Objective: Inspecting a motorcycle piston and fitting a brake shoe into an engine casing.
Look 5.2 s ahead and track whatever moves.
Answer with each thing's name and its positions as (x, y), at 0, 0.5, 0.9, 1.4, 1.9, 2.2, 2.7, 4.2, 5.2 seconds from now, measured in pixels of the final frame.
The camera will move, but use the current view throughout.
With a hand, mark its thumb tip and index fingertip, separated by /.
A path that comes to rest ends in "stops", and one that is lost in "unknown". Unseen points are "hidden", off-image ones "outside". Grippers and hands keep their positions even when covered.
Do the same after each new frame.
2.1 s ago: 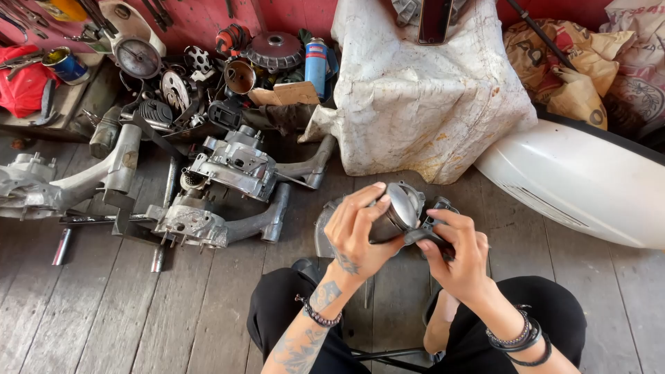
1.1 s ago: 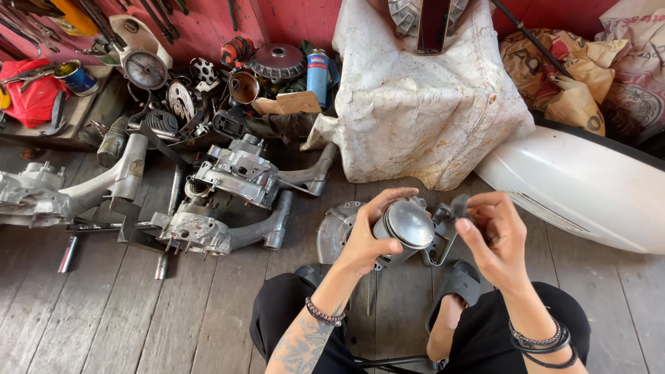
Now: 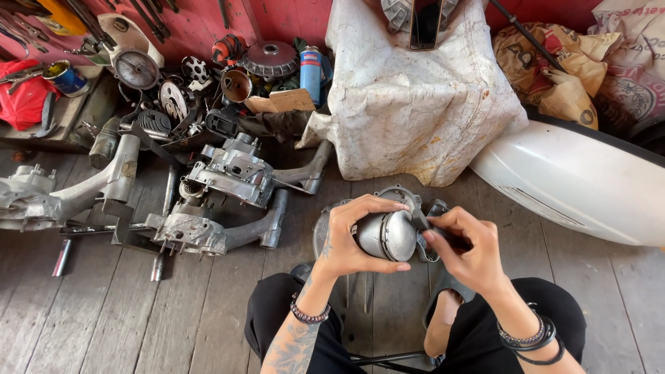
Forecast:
silver metal piston: (387, 236) (380, 231) (385, 239) (381, 231) (388, 239) (388, 240) (381, 212) outside outside
dark gray long-handled brush: (439, 231) (433, 253) (439, 231) (430, 254) (436, 232) (435, 231) (448, 196) outside outside
left hand: (412, 269)/(401, 211) (402, 264)/(391, 204) (409, 276)/(399, 216) (405, 263)/(396, 208) (414, 267)/(408, 215) (412, 267)/(406, 214) (381, 169)/(391, 188) outside outside
right hand: (426, 233)/(430, 230) (415, 257)/(419, 253) (425, 230)/(428, 230) (407, 254)/(413, 253) (421, 230)/(426, 231) (421, 227)/(424, 230) (451, 192)/(442, 190) outside outside

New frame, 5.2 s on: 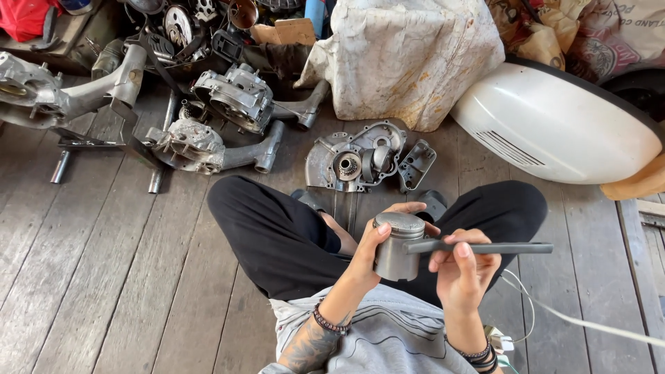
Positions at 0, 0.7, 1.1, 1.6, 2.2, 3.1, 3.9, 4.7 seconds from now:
silver metal piston: (398, 246) (387, 244) (393, 247) (389, 246) (391, 243) (386, 250) stops
dark gray long-handled brush: (478, 247) (527, 242) (470, 249) (467, 253) (470, 248) (471, 248) (469, 254) (466, 262)
left hand: (388, 225)/(425, 210) (369, 217)/(418, 204) (379, 227)/(423, 207) (377, 223)/(419, 205) (378, 220)/(422, 199) (373, 230)/(417, 207) (369, 231)/(419, 208) (375, 237)/(420, 206)
right hand: (462, 244)/(449, 246) (515, 232)/(507, 232) (466, 248)/(448, 245) (460, 252)/(441, 249) (468, 249)/(444, 246) (465, 243)/(446, 246) (462, 251)/(441, 252) (457, 261)/(436, 261)

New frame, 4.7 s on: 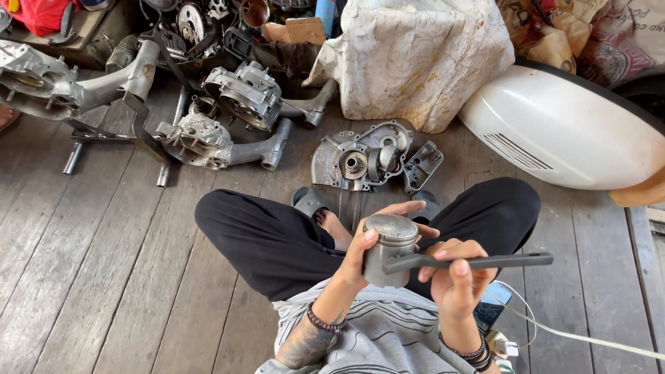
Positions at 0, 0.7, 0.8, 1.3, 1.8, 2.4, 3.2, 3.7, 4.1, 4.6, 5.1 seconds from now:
silver metal piston: (390, 249) (353, 246) (350, 248) (364, 258) (351, 256) (306, 279) (310, 284) (315, 279) (321, 279) (317, 283) (322, 285)
dark gray long-handled brush: (468, 262) (440, 254) (439, 253) (463, 241) (452, 246) (402, 251) (389, 250) (411, 230) (417, 236) (406, 263) (399, 273)
left hand: (377, 233)/(424, 205) (330, 231)/(381, 196) (327, 235)/(376, 195) (344, 245)/(391, 202) (331, 246)/(378, 200) (281, 266)/(323, 223) (285, 274)/(322, 229) (289, 271)/(326, 225) (298, 269)/(337, 230) (305, 291)/(331, 214) (301, 284)/(332, 222)
right hand: (458, 260)/(438, 260) (427, 255)/(412, 253) (425, 257)/(412, 252) (454, 238)/(440, 237) (444, 244)/(431, 245) (398, 255)/(394, 251) (388, 256)/(382, 249) (407, 227)/(399, 233) (415, 232)/(401, 237) (403, 267)/(385, 267) (395, 280)/(378, 279)

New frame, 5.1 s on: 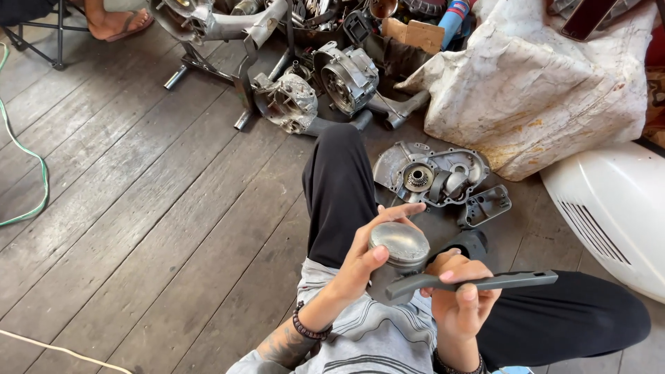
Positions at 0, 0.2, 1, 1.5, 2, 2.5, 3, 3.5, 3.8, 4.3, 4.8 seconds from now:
silver metal piston: (397, 261) (402, 269) (407, 267) (411, 267) (423, 265) (411, 259) (429, 251) (436, 247) (450, 260) (458, 262) (441, 260)
dark gray long-handled brush: (471, 283) (502, 275) (512, 279) (518, 278) (526, 283) (554, 275) (508, 291) (469, 304) (502, 281) (526, 279) (517, 294)
left hand: (387, 249)/(421, 210) (389, 249)/(436, 224) (397, 247)/(437, 221) (397, 242)/(445, 223) (416, 246)/(459, 225) (394, 223)/(448, 221) (417, 231)/(452, 210) (433, 230)/(449, 210) (444, 249)/(461, 228) (460, 263)/(466, 234) (444, 277)/(450, 232)
right hand: (466, 287)/(444, 281) (502, 273)/(477, 271) (509, 276)/(485, 272) (515, 274)/(490, 271) (523, 282)/(496, 278) (567, 276)/(547, 271) (540, 299)/(512, 269) (464, 301)/(462, 288) (469, 293)/(475, 278) (491, 289)/(500, 278) (487, 304)/(490, 286)

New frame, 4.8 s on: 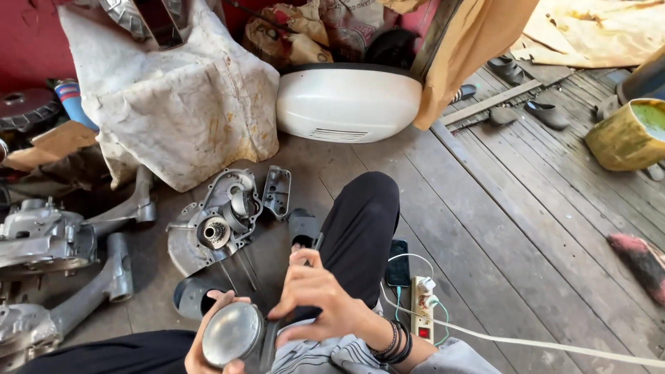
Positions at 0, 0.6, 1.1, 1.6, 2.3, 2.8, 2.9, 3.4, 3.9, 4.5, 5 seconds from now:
silver metal piston: (237, 338) (231, 335) (235, 350) (235, 350) (229, 361) (218, 367) (220, 369) (224, 365) (218, 363) (210, 358) outside
dark gray long-handled brush: (291, 301) (285, 306) (288, 288) (285, 300) (282, 291) (280, 298) (277, 299) (278, 299) (276, 308) (265, 315) (276, 275)
left hand: (240, 363)/(230, 297) (239, 355)/(227, 292) outside/(231, 300) outside/(236, 306) outside/(231, 306) outside/(219, 306) outside/(222, 308) outside/(222, 306) outside/(213, 306) outside/(200, 303) outside/(212, 308)
right hand: (277, 345)/(275, 319) (274, 351)/(271, 326) (281, 333)/(279, 303) (277, 344)/(276, 316) (276, 330)/(278, 306) (274, 343)/(277, 315) (273, 342)/(275, 314) (276, 339)/(276, 313) (272, 353)/(275, 324) (256, 365)/(256, 333) (267, 292)/(267, 271)

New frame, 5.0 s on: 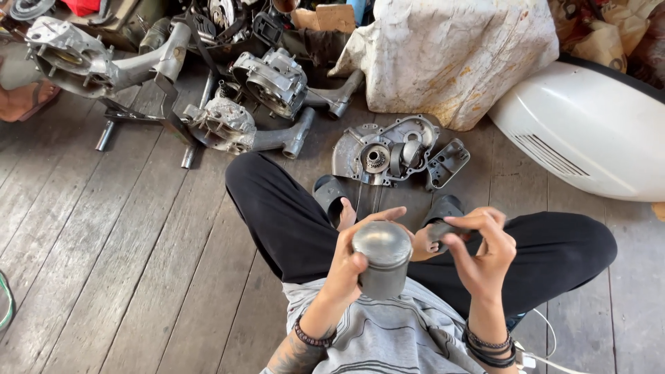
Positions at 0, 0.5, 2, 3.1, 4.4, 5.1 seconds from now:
silver metal piston: (382, 259) (378, 250) (388, 254) (398, 251) (393, 242) (389, 244)
dark gray long-handled brush: (459, 231) (436, 276) (449, 250) (463, 245) (454, 245) (455, 244)
left hand: (360, 263)/(403, 214) (365, 251)/(394, 203) (387, 267)/(389, 214) (400, 263)/(402, 211) (384, 241)/(395, 205) (392, 257)/(402, 217)
right hand: (444, 237)/(449, 222) (421, 270)/(419, 271) (408, 304)/(426, 263) (425, 295)/(441, 257) (420, 283)/(434, 256) (412, 277)/(431, 251)

